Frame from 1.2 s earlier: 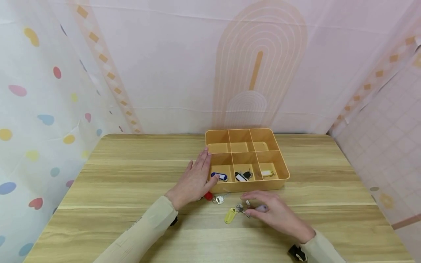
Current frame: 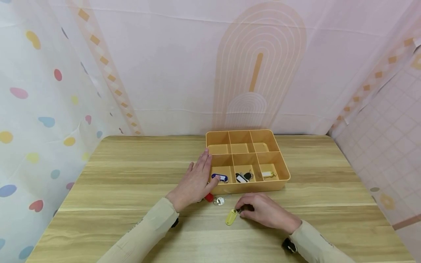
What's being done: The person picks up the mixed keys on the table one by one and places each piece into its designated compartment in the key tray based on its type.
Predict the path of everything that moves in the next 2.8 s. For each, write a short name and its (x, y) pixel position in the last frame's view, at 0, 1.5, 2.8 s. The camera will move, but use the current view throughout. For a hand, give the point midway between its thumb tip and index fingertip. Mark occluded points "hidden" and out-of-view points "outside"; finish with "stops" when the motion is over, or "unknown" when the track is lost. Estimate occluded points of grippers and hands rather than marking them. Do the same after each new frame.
key with yellow tag: (234, 215) (244, 206) (267, 179)
right hand: (227, 211) (235, 199) (261, 172)

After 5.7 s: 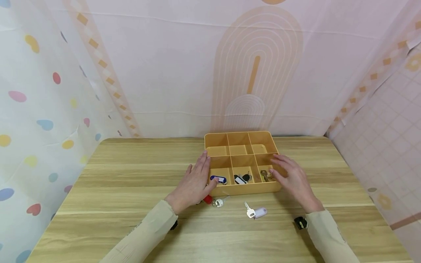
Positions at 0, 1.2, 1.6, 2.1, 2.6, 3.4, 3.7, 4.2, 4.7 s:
right hand: (260, 165) (252, 192) (250, 202) (246, 207) (241, 213) (245, 215) (245, 214) (248, 210) (251, 205)

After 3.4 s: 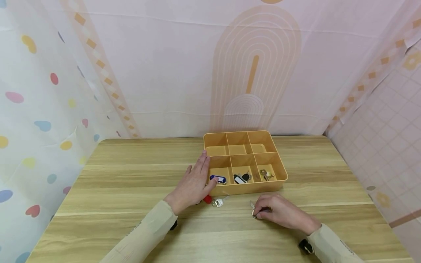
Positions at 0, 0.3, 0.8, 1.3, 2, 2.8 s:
key with lavender tag: (254, 210) (254, 210) (260, 210) (257, 208) (263, 197) (267, 182)
right hand: (245, 215) (245, 214) (248, 209) (250, 204) (255, 193) (260, 177)

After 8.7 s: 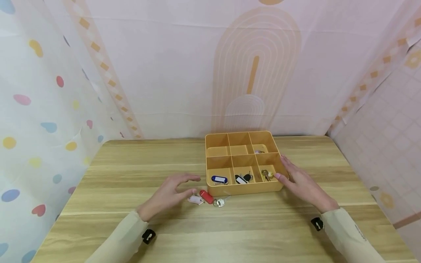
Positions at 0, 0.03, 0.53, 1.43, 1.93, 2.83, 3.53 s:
key with pale lilac tag: (196, 199) (196, 199) (199, 200) (200, 201) (198, 199) (195, 189) (204, 168)
left hand: (189, 184) (190, 185) (193, 196) (193, 201) (191, 198) (186, 185) (195, 164)

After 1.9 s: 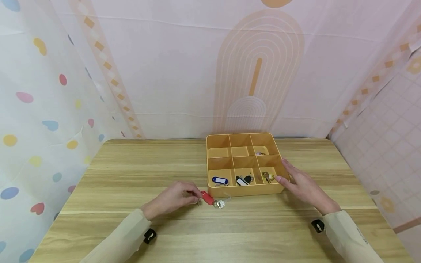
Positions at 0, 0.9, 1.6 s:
key with pale lilac tag: (199, 200) (196, 189) (206, 168)
left hand: (191, 199) (187, 185) (196, 165)

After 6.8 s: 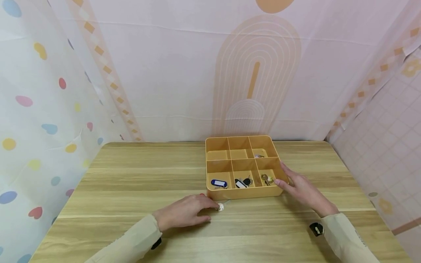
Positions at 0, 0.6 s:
key with red tag: (218, 207) (214, 216)

